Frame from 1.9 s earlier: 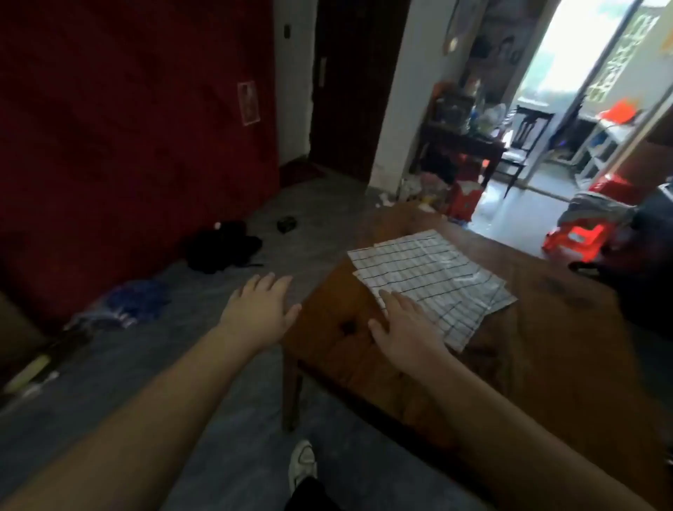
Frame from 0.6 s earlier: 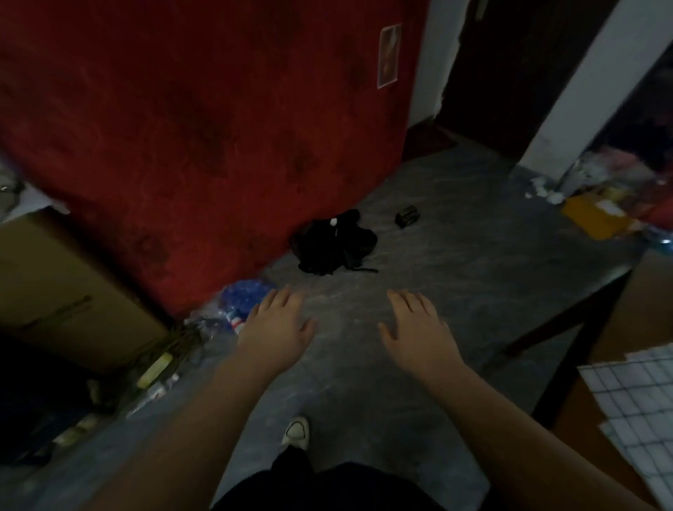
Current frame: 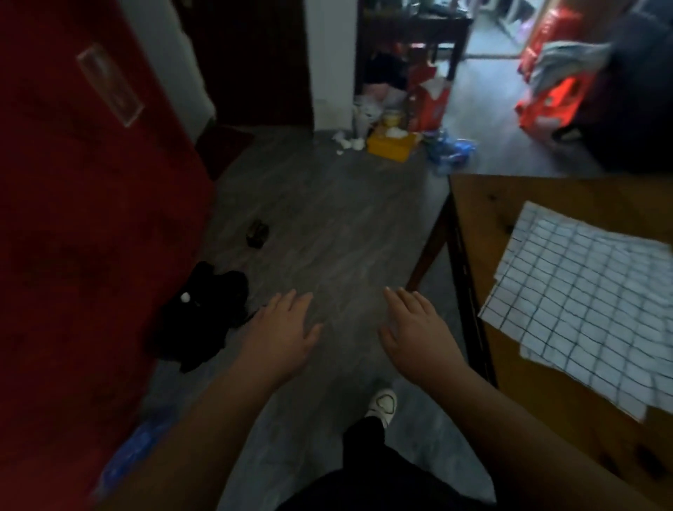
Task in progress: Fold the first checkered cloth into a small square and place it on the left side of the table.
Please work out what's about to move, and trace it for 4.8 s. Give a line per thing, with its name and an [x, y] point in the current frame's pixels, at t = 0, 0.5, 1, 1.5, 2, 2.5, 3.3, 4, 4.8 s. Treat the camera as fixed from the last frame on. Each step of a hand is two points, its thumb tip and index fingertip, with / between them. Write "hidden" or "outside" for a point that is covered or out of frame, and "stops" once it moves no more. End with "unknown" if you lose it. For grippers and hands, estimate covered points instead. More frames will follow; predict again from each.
white checkered cloth: [580, 308] [580, 308] [580, 308] [554, 309] [542, 297] [538, 301] [552, 287] [560, 305] [565, 300]
left hand: [321, 321]/[306, 288] [454, 224]/[451, 204] [542, 263]/[559, 259] [485, 286]/[504, 299] [480, 238]/[494, 245] [449, 248]/[488, 247] [520, 210]/[526, 214] [602, 224]/[607, 225] [527, 250]/[549, 254]
right hand: [378, 321]/[391, 284] [500, 251]/[519, 235] [558, 306]/[590, 309] [484, 320]/[512, 319] [467, 273]/[484, 263] [471, 298]/[508, 301] [560, 304]/[560, 305] [668, 311]/[670, 318] [574, 325]/[582, 333]

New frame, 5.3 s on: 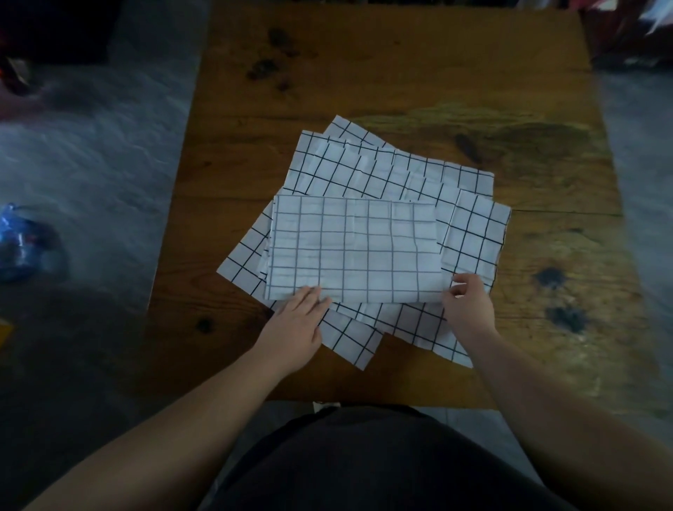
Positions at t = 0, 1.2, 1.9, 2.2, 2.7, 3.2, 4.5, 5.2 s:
white checkered cloth: [354, 250] [350, 250] [351, 251] [351, 250] [354, 248] [347, 256] [293, 256] [302, 260]
left hand: [320, 321]/[329, 289] [299, 323]/[293, 285] [290, 327]/[285, 291] [316, 317]/[318, 283] [340, 311]/[354, 281] [340, 288]/[351, 251] [234, 286]/[243, 253] [281, 311]/[296, 287]
right hand: [448, 292]/[453, 276] [397, 328]/[407, 293] [420, 326]/[425, 295] [433, 298]/[444, 277] [429, 294]/[437, 282] [426, 283]/[424, 286] [288, 294]/[297, 266] [340, 287]/[347, 279]

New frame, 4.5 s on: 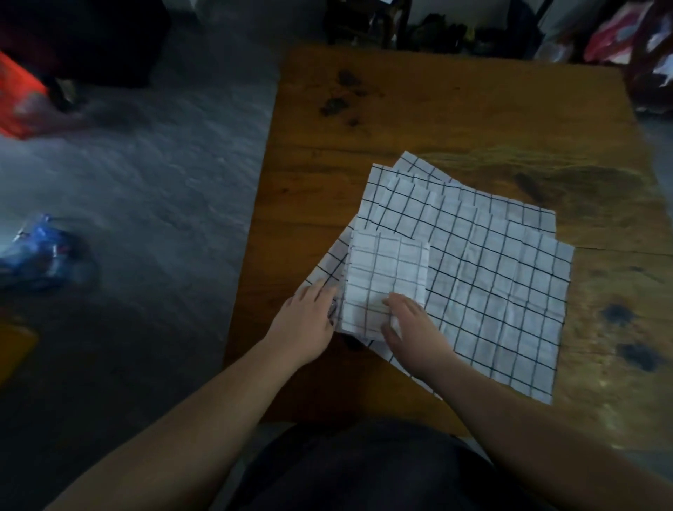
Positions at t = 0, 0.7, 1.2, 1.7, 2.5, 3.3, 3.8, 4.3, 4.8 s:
white checkered cloth: [385, 284] [385, 288] [359, 291] [342, 290] [345, 293] [345, 293] [345, 292] [343, 290] [316, 298]
left hand: [329, 312]/[335, 279] [368, 338]/[378, 314] [354, 336]/[357, 309] [318, 339]/[330, 313] [329, 373]/[314, 333] [331, 375]/[313, 335] [336, 346]/[348, 317] [335, 346]/[351, 313] [296, 355]/[299, 325]
right hand: [382, 322]/[385, 295] [423, 316]/[428, 308] [365, 339]/[368, 345] [379, 338]/[363, 333] [397, 349]/[401, 315] [405, 339]/[407, 307] [402, 314]/[402, 305] [377, 306]/[381, 303] [325, 342]/[329, 318]

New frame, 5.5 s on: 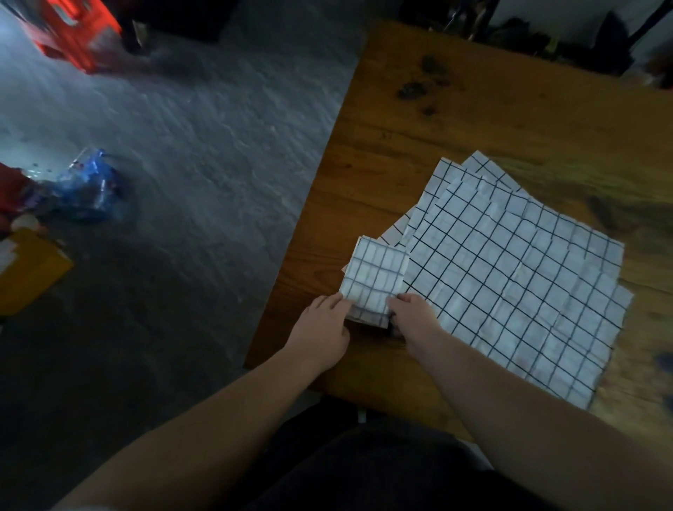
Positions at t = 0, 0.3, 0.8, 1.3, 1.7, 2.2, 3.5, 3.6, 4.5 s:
white checkered cloth: [373, 281] [377, 301] [360, 300] [357, 292] [357, 294] [357, 293] [357, 294] [356, 294] [371, 305]
left hand: [343, 321]/[351, 294] [337, 318]/[343, 297] [348, 344]/[360, 318] [336, 339]/[345, 301] [346, 351]/[337, 310] [360, 348]/[354, 309] [326, 315]/[325, 288] [326, 305]/[317, 281] [340, 297]/[348, 295]
right hand: [387, 299]/[386, 305] [370, 330]/[364, 331] [394, 325]/[379, 323] [369, 348]/[364, 310] [370, 350]/[371, 311] [367, 350]/[363, 313] [400, 312]/[405, 295] [400, 304]/[409, 289] [392, 302]/[395, 300]

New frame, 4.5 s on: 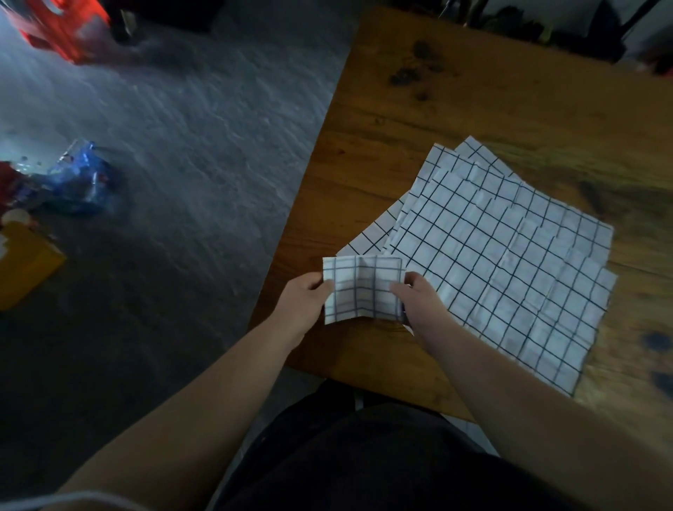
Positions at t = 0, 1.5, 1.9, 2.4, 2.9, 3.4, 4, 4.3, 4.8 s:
white checkered cloth: [364, 288] [654, 465] outside outside [670, 504] [553, 492] [85, 499] outside outside
left hand: [333, 279]/[341, 278] outside/[629, 484] outside/[664, 499] outside/[640, 480] [640, 475]/[630, 441] [520, 475]/[528, 445] outside/[13, 467] outside outside
right hand: [385, 283]/[387, 282] [650, 509]/[643, 495] outside outside/[647, 510] outside outside [88, 450]/[80, 445] outside outside

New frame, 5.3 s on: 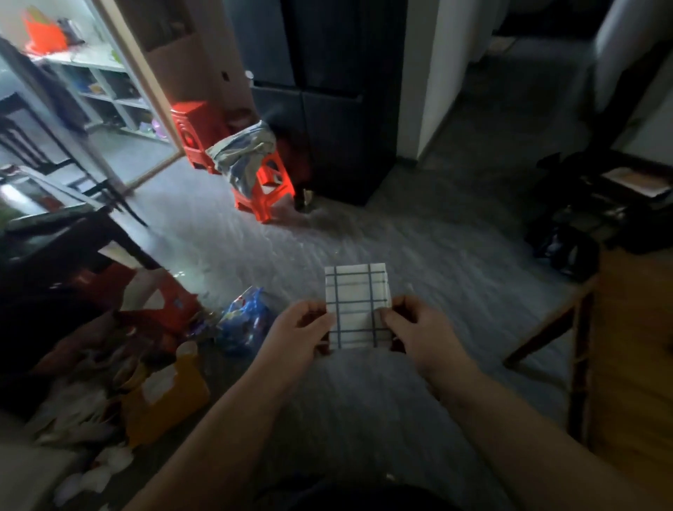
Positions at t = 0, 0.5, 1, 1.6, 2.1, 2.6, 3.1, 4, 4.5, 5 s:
white checkered cloth: [357, 307] [419, 171] [480, 116] [586, 70] outside outside outside outside outside outside
left hand: [331, 316]/[335, 311] [400, 178]/[402, 179] [464, 120]/[467, 120] [566, 76]/[570, 76] [667, 72]/[672, 71] outside outside outside outside outside
right hand: [381, 311]/[380, 317] [435, 182]/[429, 186] [492, 130]/[485, 133] [594, 81]/[588, 83] outside outside outside outside outside outside

